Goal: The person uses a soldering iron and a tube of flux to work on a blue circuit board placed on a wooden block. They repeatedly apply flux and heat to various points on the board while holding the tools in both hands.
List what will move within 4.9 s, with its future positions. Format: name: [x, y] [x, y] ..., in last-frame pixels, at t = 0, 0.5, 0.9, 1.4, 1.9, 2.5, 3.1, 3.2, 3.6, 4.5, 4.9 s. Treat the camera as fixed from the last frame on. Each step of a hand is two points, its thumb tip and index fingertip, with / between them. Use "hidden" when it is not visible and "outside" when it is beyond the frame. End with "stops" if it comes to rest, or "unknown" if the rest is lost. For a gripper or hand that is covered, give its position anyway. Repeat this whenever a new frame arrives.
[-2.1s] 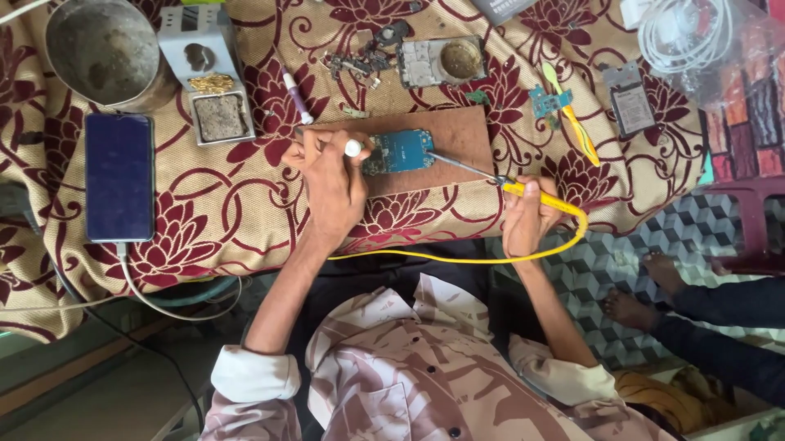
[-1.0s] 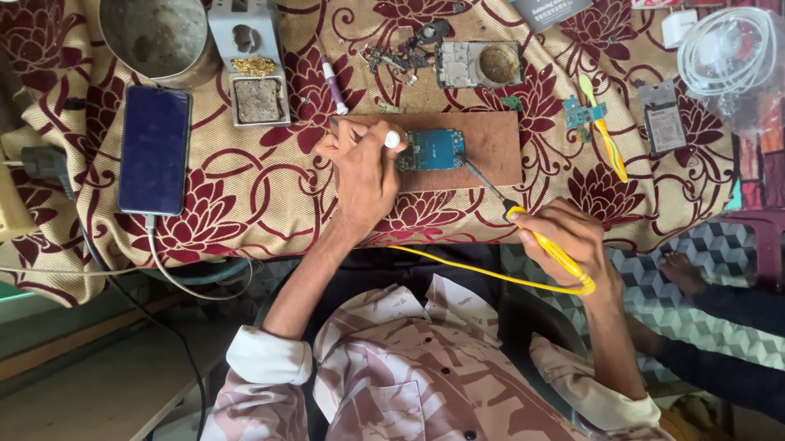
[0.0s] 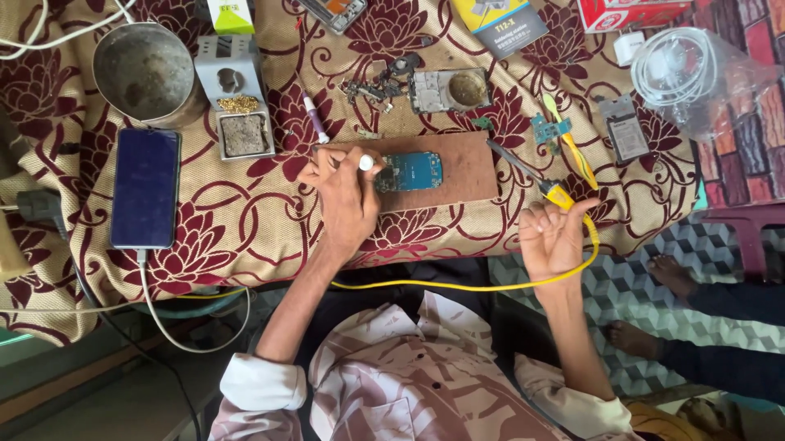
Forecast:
yellow soldering iron: [551, 191] [540, 206] [527, 208] [537, 132] [519, 122] [534, 177] [521, 195] [523, 195] [519, 199] [525, 196] [519, 200]
green tool with white cap: [367, 164] [375, 166] [372, 169] [359, 164] [357, 165] [353, 166] [352, 172] [353, 172] [355, 172] [363, 171] [362, 172]
left hand: [371, 170]/[365, 151] [380, 167]/[373, 150] [379, 172]/[371, 155] [368, 164]/[364, 153] [367, 163]/[364, 151] [363, 166]/[358, 157] [362, 175]/[352, 157] [361, 176]/[349, 158] [365, 173]/[356, 160] [372, 170]/[364, 160] [372, 171]/[364, 160]
right hand: [596, 204]/[563, 214] [583, 216]/[559, 203] [560, 214]/[546, 206] [551, 136]/[543, 127] [527, 123]/[522, 116] [587, 184]/[552, 172] [564, 193]/[535, 194] [563, 195]/[535, 195] [558, 200]/[532, 199] [562, 196]/[535, 195] [555, 197]/[530, 198]

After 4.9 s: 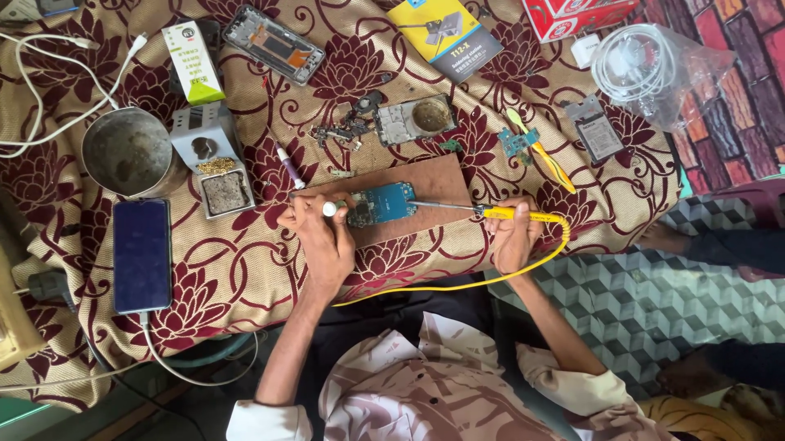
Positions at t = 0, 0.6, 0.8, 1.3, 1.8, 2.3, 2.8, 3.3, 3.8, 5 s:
yellow soldering iron: [493, 212] [494, 213] [495, 216] [495, 211] [469, 195] [470, 179] [469, 180] [460, 197] [494, 203] [492, 203]
green tool with white cap: [331, 209] [336, 209] [339, 208] [346, 204] [346, 202] [345, 204] [342, 205] [338, 207] [341, 205] [336, 209]
right hand: [527, 205]/[503, 208] [521, 206]/[505, 210] [519, 212]/[507, 216] [512, 198]/[507, 207] [469, 175]/[482, 195] [463, 163]/[480, 181] [466, 165]/[477, 172] [464, 186]/[469, 190] [515, 192]/[513, 194] [520, 193]/[512, 199]

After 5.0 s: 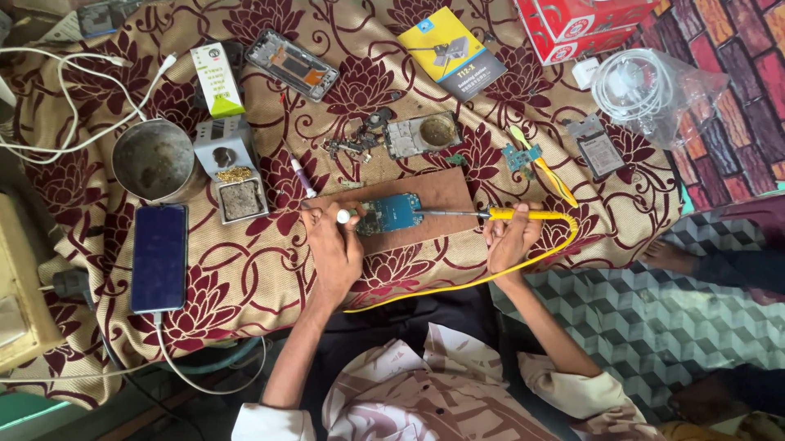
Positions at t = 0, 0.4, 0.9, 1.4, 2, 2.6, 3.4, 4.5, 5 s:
yellow soldering iron: [497, 214] [501, 216] [511, 184] [491, 154] [514, 187] [499, 216] [497, 229] [500, 229] [504, 226]
right hand: [524, 205]/[516, 211] [531, 210]/[521, 211] [531, 196]/[525, 187] [508, 153]/[501, 153] [553, 180]/[529, 181] [535, 209]/[515, 212] [524, 222]/[523, 232] [534, 220]/[523, 226] [537, 217]/[527, 225]

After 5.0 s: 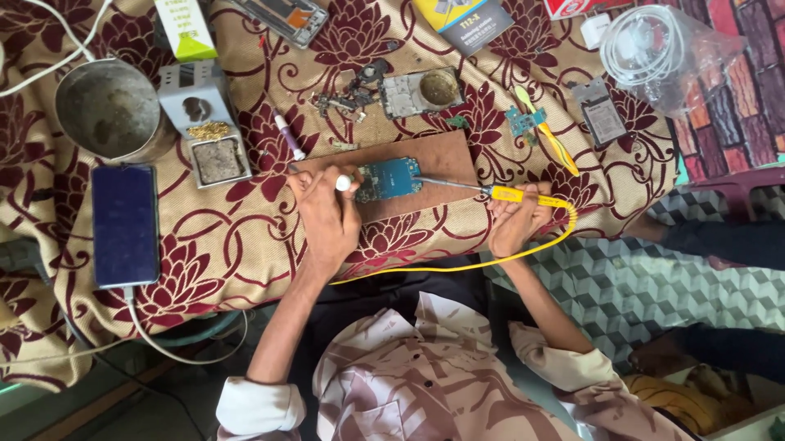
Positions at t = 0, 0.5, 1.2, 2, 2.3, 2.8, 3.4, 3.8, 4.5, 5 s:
yellow soldering iron: [498, 192] [497, 182] [459, 136] [458, 136] [454, 147] [463, 143] [467, 151] [463, 153] [471, 155] [509, 112]
green tool with white cap: [346, 184] [347, 176] [328, 166] [325, 162] [313, 151] [285, 190] [316, 158] stops
left hand: [349, 179]/[349, 178] [348, 175]/[347, 171] [335, 171]/[334, 158] [331, 163]/[329, 149] [323, 152]/[322, 143] [296, 225]/[289, 182] [334, 144]/[330, 146] [329, 162]/[337, 165] [332, 162]/[327, 147] [329, 161]/[327, 151]
right hand: [533, 184]/[522, 191] [526, 171]/[521, 184] [455, 129]/[462, 138] [450, 119]/[470, 122] [444, 135]/[464, 143] [459, 126]/[478, 140] [462, 136]/[480, 155] [459, 134]/[476, 154] [476, 138]/[487, 162] [533, 97]/[512, 106]

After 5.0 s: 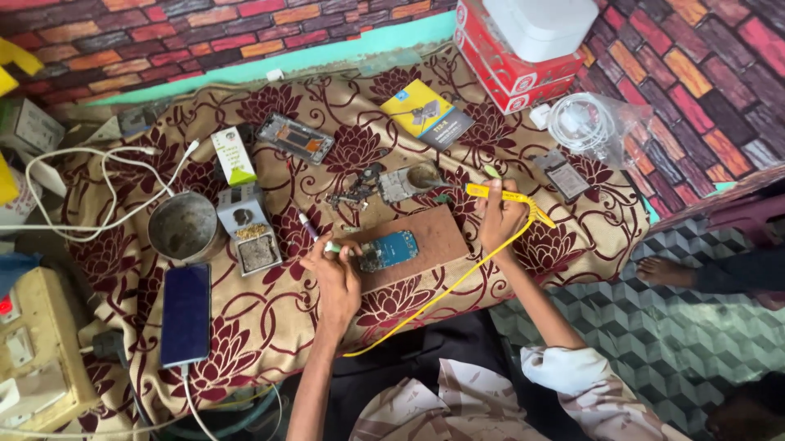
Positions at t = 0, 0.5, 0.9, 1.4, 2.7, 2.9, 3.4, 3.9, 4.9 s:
yellow soldering iron: [481, 191] [471, 178] [487, 237] [485, 244] stops
left hand: [342, 248]/[340, 240] [342, 250]/[334, 240] [341, 253]/[329, 238] [345, 258]/[328, 243] stops
right hand: [496, 177]/[483, 186] [484, 162]/[474, 174] [523, 215]/[501, 226] [518, 225]/[497, 237] [515, 230]/[495, 239] [515, 230]/[495, 240] [514, 227]/[495, 237] [513, 230]/[492, 239] [521, 230]/[500, 238]

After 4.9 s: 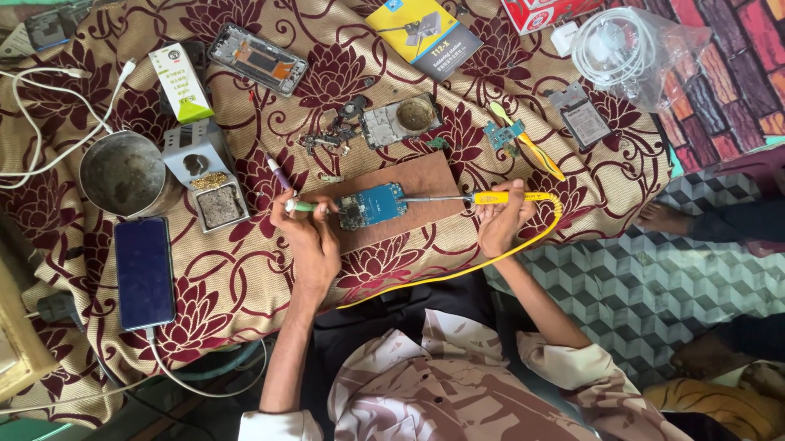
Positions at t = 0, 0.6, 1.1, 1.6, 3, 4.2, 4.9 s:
yellow soldering iron: [482, 197] [488, 200] [504, 191] [493, 197] stops
right hand: [524, 178]/[499, 186] [531, 179]/[517, 181] [541, 167]/[522, 177] [533, 174]/[514, 181] [533, 170]/[510, 179] [534, 175]/[514, 178] [535, 177]/[516, 180]

